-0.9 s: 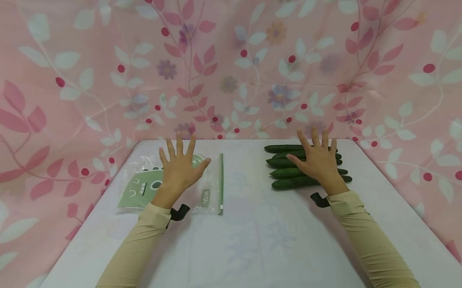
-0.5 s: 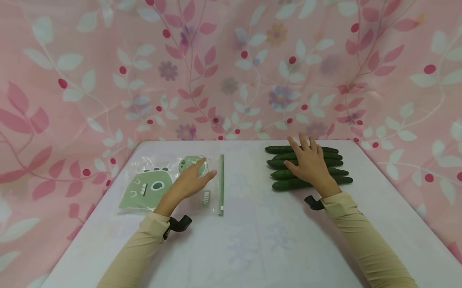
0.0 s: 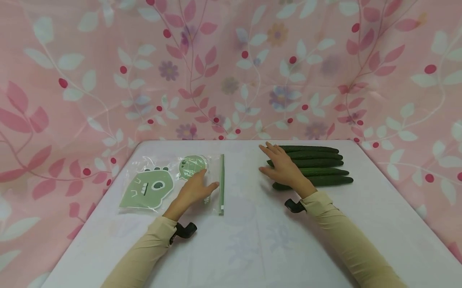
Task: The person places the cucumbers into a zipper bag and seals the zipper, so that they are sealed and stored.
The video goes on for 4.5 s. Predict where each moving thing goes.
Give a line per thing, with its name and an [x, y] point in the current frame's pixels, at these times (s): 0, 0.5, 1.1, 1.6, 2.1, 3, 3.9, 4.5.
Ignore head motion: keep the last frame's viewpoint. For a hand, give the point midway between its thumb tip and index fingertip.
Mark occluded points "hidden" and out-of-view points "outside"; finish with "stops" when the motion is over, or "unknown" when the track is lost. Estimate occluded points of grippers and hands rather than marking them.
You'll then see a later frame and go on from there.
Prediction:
left hand: [209, 176] [211, 181] [209, 184] [212, 184] [210, 190] [205, 182] [199, 172] [199, 171]
right hand: [259, 158] [233, 173] [223, 181] [216, 184] [214, 187] [215, 185] [216, 183] [219, 179]

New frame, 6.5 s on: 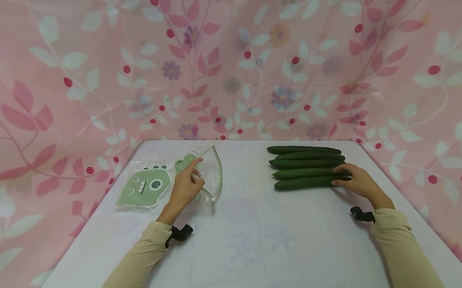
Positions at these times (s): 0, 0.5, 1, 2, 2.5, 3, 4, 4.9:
dark green cucumber: [313, 182] [313, 183] [313, 183] [309, 168] [300, 158] [285, 159] [254, 161] [241, 167]
right hand: [332, 178] [335, 182] [335, 182] [334, 168] [325, 158] [309, 158] [274, 161] [258, 167]

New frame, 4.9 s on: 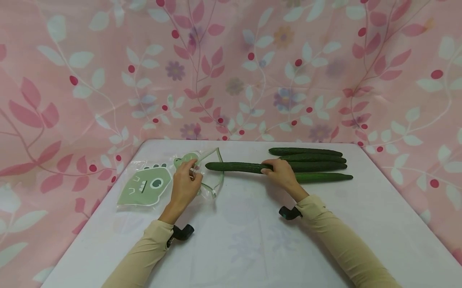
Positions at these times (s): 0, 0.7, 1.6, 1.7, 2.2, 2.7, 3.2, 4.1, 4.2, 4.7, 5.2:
dark green cucumber: [243, 167] [226, 166] [218, 170] [218, 170] [218, 171] [216, 170] [211, 168] [203, 167] stops
left hand: [195, 167] [198, 167] [200, 169] [200, 168] [201, 168] [202, 170] [204, 170] [206, 171] [206, 171] [206, 179] [206, 177]
right hand: [260, 168] [240, 167] [235, 172] [236, 173] [243, 178] [238, 175] [230, 174] [223, 175] [223, 176] [228, 180] [229, 174]

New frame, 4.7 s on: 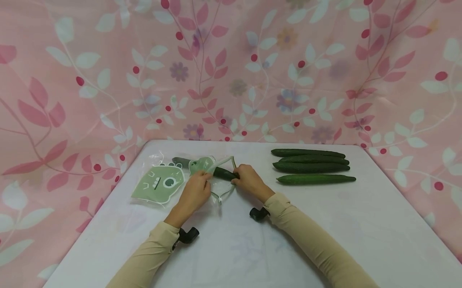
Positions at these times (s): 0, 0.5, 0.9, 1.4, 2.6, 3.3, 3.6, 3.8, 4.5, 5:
dark green cucumber: [206, 169] [206, 166] [200, 166] [195, 165] stops
right hand: [230, 180] [231, 175] [226, 173] [221, 171] [226, 175] [253, 171] [273, 166] [286, 162] [321, 164] [331, 174]

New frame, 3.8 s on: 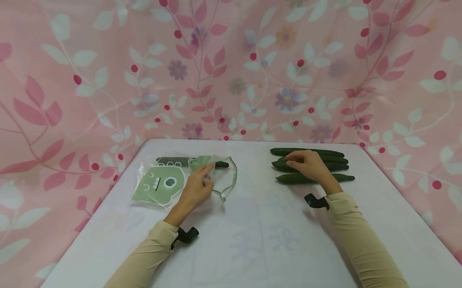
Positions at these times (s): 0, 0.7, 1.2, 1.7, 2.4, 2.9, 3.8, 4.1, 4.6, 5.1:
lighter green cucumber: [310, 178] [310, 178] [310, 178] [314, 179] [310, 172] [305, 162] [282, 165] [273, 167] [256, 167] [240, 172]
right hand: [285, 161] [319, 163] [329, 174] [332, 178] [330, 173] [326, 164] [303, 166] [293, 167] [279, 168] [263, 173]

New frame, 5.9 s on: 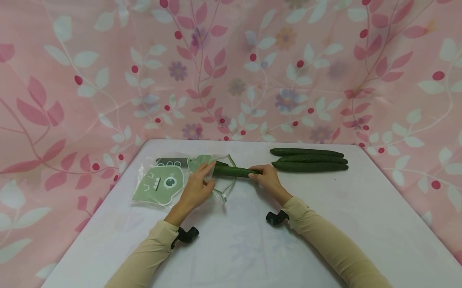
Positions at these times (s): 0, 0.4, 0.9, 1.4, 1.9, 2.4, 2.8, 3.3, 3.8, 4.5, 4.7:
lighter green cucumber: [225, 171] [222, 171] [220, 175] [220, 175] [213, 173] [213, 173] [213, 172] [212, 171] [212, 172] stops
right hand: [247, 173] [242, 173] [248, 177] [249, 175] [237, 173] [230, 173] [224, 172] [219, 172] [215, 171] [223, 178] [225, 179]

